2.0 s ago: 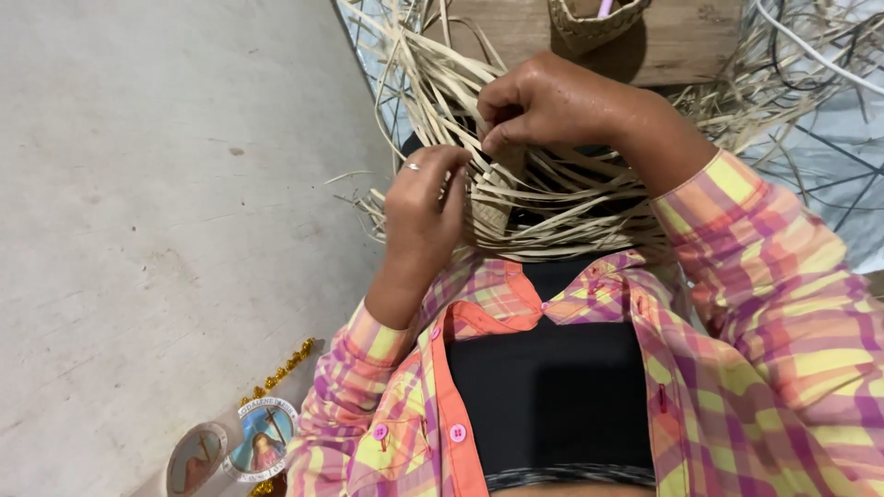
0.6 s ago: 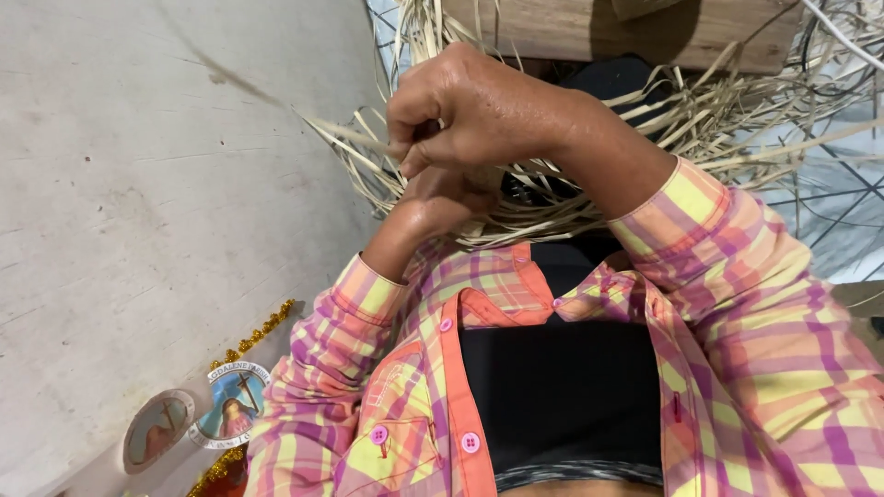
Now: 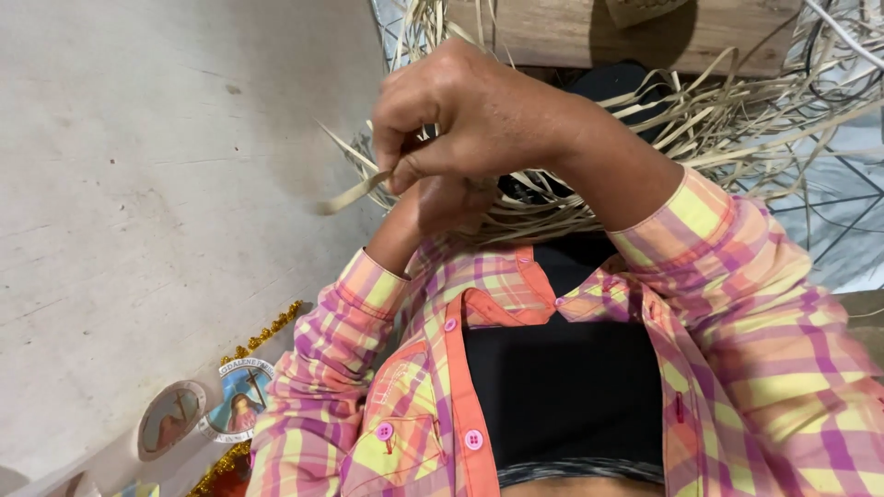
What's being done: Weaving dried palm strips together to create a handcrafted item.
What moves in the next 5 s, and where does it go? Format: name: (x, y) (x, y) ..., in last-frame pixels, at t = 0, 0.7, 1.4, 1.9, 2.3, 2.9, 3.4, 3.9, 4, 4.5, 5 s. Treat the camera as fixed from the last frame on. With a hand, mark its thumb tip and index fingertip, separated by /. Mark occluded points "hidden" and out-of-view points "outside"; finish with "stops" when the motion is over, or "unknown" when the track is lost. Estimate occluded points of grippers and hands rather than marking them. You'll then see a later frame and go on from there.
partly woven palm strip piece: (483, 188) (488, 178) (500, 173) (499, 173) (502, 174) (495, 174) (495, 174) (498, 179) (498, 180) (504, 176) (531, 164)
single dried palm strip: (359, 191) (335, 116) hidden hidden (491, 156) (488, 161) (485, 172) (491, 174) (490, 173) (506, 162) (545, 159)
left hand: (478, 193)/(484, 167) (474, 198)/(486, 183) (469, 113)/(475, 113) (480, 162)/(481, 130) (480, 167)/(479, 165) (473, 190)/(472, 190) (471, 196)/(471, 198) (476, 198)/(485, 193) (474, 199)/(485, 195) (483, 201)/(493, 194) (526, 193)/(530, 197)
right hand: (402, 187)/(397, 168) (448, 156)/(434, 145) (520, 141)/(490, 135) (505, 128)/(481, 128) (499, 140)/(483, 126) (492, 139)/(470, 114) (501, 134)/(480, 117) (494, 154)/(479, 115) (497, 152)/(480, 115) (542, 125)/(531, 119) (583, 139)/(573, 126)

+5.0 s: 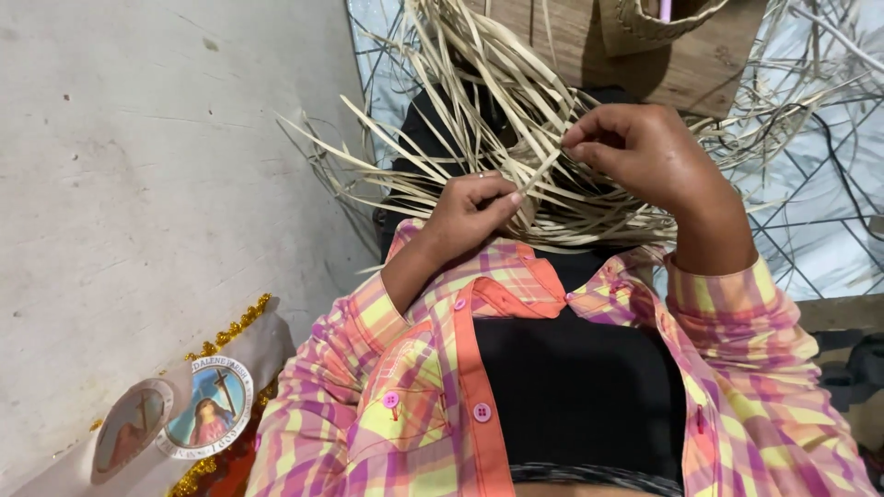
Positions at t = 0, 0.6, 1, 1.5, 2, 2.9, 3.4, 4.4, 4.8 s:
partly woven palm strip piece: (528, 174) (520, 178) (518, 176) (529, 187) (534, 180) (546, 170) (552, 169) (559, 167) (567, 165)
single dried palm strip: (541, 171) (520, 181) (520, 186) (540, 210) (560, 220) hidden hidden hidden hidden
left hand: (519, 201)/(521, 206) (500, 210)/(503, 205) (489, 208)/(490, 211) (512, 223)/(519, 219) (525, 239)/(528, 239) (552, 231)/(555, 228) (554, 227)/(541, 239) (560, 219)/(543, 237) (557, 213)/(536, 231)
right hand: (579, 157)/(570, 145) (557, 151)/(514, 119) (559, 169)/(523, 136) (554, 195)/(545, 195) (562, 198)/(554, 201) (555, 207)/(562, 212) (559, 210)/(564, 207) (603, 235)/(597, 233) (646, 232)/(644, 232)

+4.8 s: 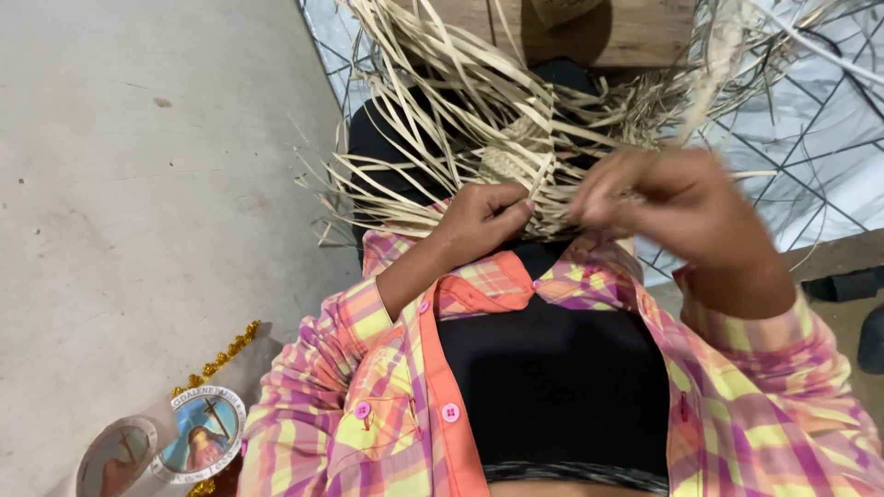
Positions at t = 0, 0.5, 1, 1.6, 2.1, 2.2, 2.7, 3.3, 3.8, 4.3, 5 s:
partly woven palm strip piece: (521, 159) (521, 157) (507, 110) (417, 104) (416, 115) (414, 118) (406, 121) (407, 122) (406, 120) (403, 119) (418, 119)
left hand: (526, 206)/(510, 226) (486, 196)/(496, 209) (520, 181)/(518, 174) (418, 169)/(415, 150) (433, 176)/(434, 171) (429, 178)/(434, 171) (428, 187)/(428, 183) (429, 177)/(429, 172) (429, 180)/(426, 179) (438, 176)/(438, 171) (439, 169)/(442, 172)
right hand: (600, 217)/(597, 217) (545, 228)/(552, 223) (510, 195)/(511, 193) (443, 183)/(440, 177) (452, 207)/(449, 197) (441, 194)/(435, 187) (435, 151)/(421, 142) (437, 128)/(440, 123) (423, 161)/(418, 152) (415, 160)/(421, 149) (467, 185)/(468, 170)

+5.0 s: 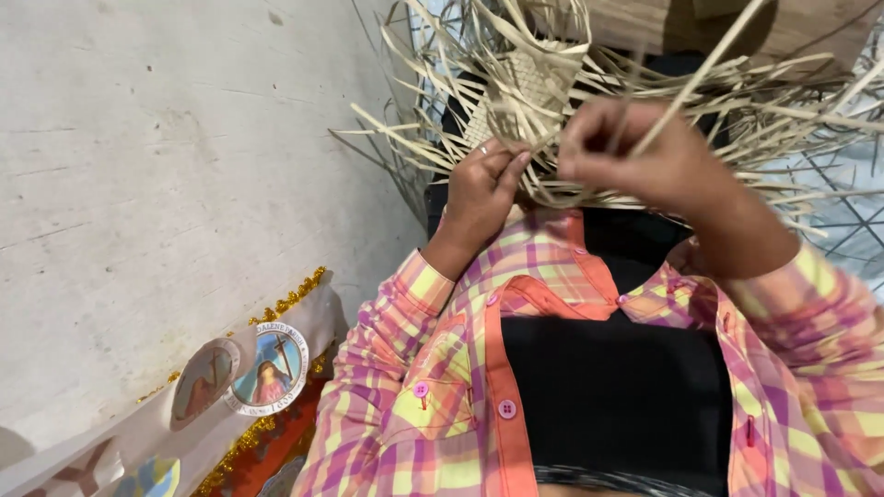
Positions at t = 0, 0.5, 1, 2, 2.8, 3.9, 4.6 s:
left hand: (527, 157)/(528, 161) (529, 173)/(527, 175) (524, 174)/(530, 169) (529, 151)/(533, 148) (531, 161)/(527, 163) (534, 145)/(534, 134) (535, 157)/(542, 145)
right hand: (564, 181)/(569, 166) (533, 175)/(535, 169) (537, 131)/(554, 128) (546, 198)/(545, 182) (542, 145)/(550, 139) (554, 99)/(564, 95) (541, 123)/(529, 112)

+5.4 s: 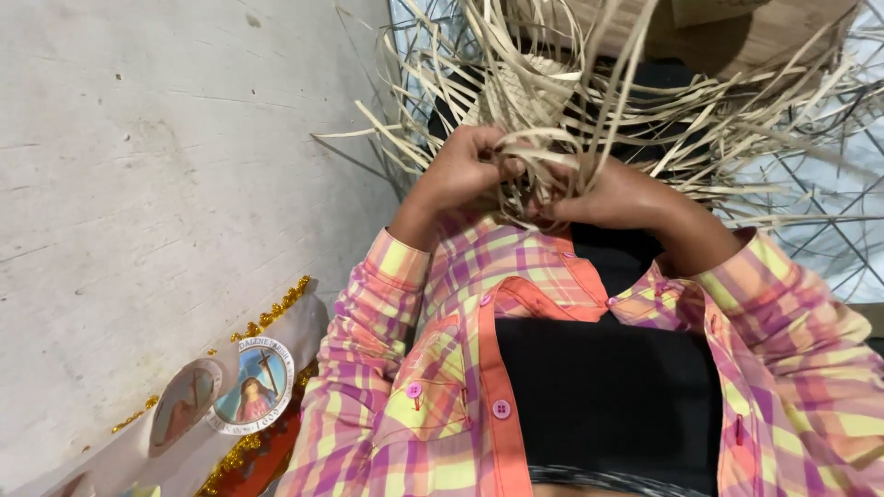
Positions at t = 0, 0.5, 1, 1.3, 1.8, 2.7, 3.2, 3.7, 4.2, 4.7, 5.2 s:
left hand: (526, 164)/(529, 164) (528, 157)/(533, 150) (524, 166)/(526, 153) (531, 154)/(531, 148) (527, 156)/(526, 140) (531, 164)/(532, 139) (531, 162)/(531, 142) (535, 166)/(526, 149) (551, 157)/(535, 159) (539, 141)/(531, 142) outside
right hand: (545, 225)/(546, 210) (564, 155)/(579, 124) (534, 147)/(539, 141) (529, 148)/(533, 142) (527, 129)/(545, 129) (539, 145)/(551, 125) (542, 143)/(540, 126) (533, 143)/(527, 125) (600, 169)/(590, 87) (531, 220)/(569, 169) (540, 221)/(562, 211)

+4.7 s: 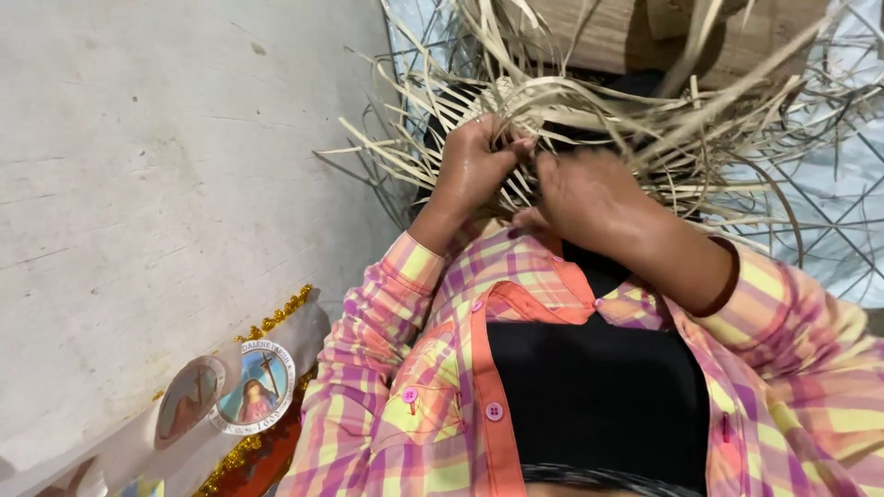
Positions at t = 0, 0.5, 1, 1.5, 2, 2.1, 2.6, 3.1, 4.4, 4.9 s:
partly woven palm strip piece: (510, 113) (500, 120) (495, 115) (487, 124) (493, 118) (489, 117) (499, 114) (512, 98) (509, 110) (512, 112)
left hand: (526, 148)/(519, 149) (291, 3)/(310, 8) (480, 170)/(488, 160) (436, 154)/(442, 152) (467, 150)/(475, 140) (492, 162)/(490, 158) (503, 164)/(494, 154) (504, 146)/(503, 146) (494, 162)/(490, 168) (502, 156)/(484, 170)
right hand: (522, 224)/(557, 174) (533, 225)/(555, 216) (523, 120)/(517, 98) (521, 150)/(494, 83) (516, 146)/(493, 100) (522, 144)/(505, 101) (514, 169)/(531, 169) (520, 140)/(536, 152) (546, 160)/(551, 150) (524, 213)/(521, 206)

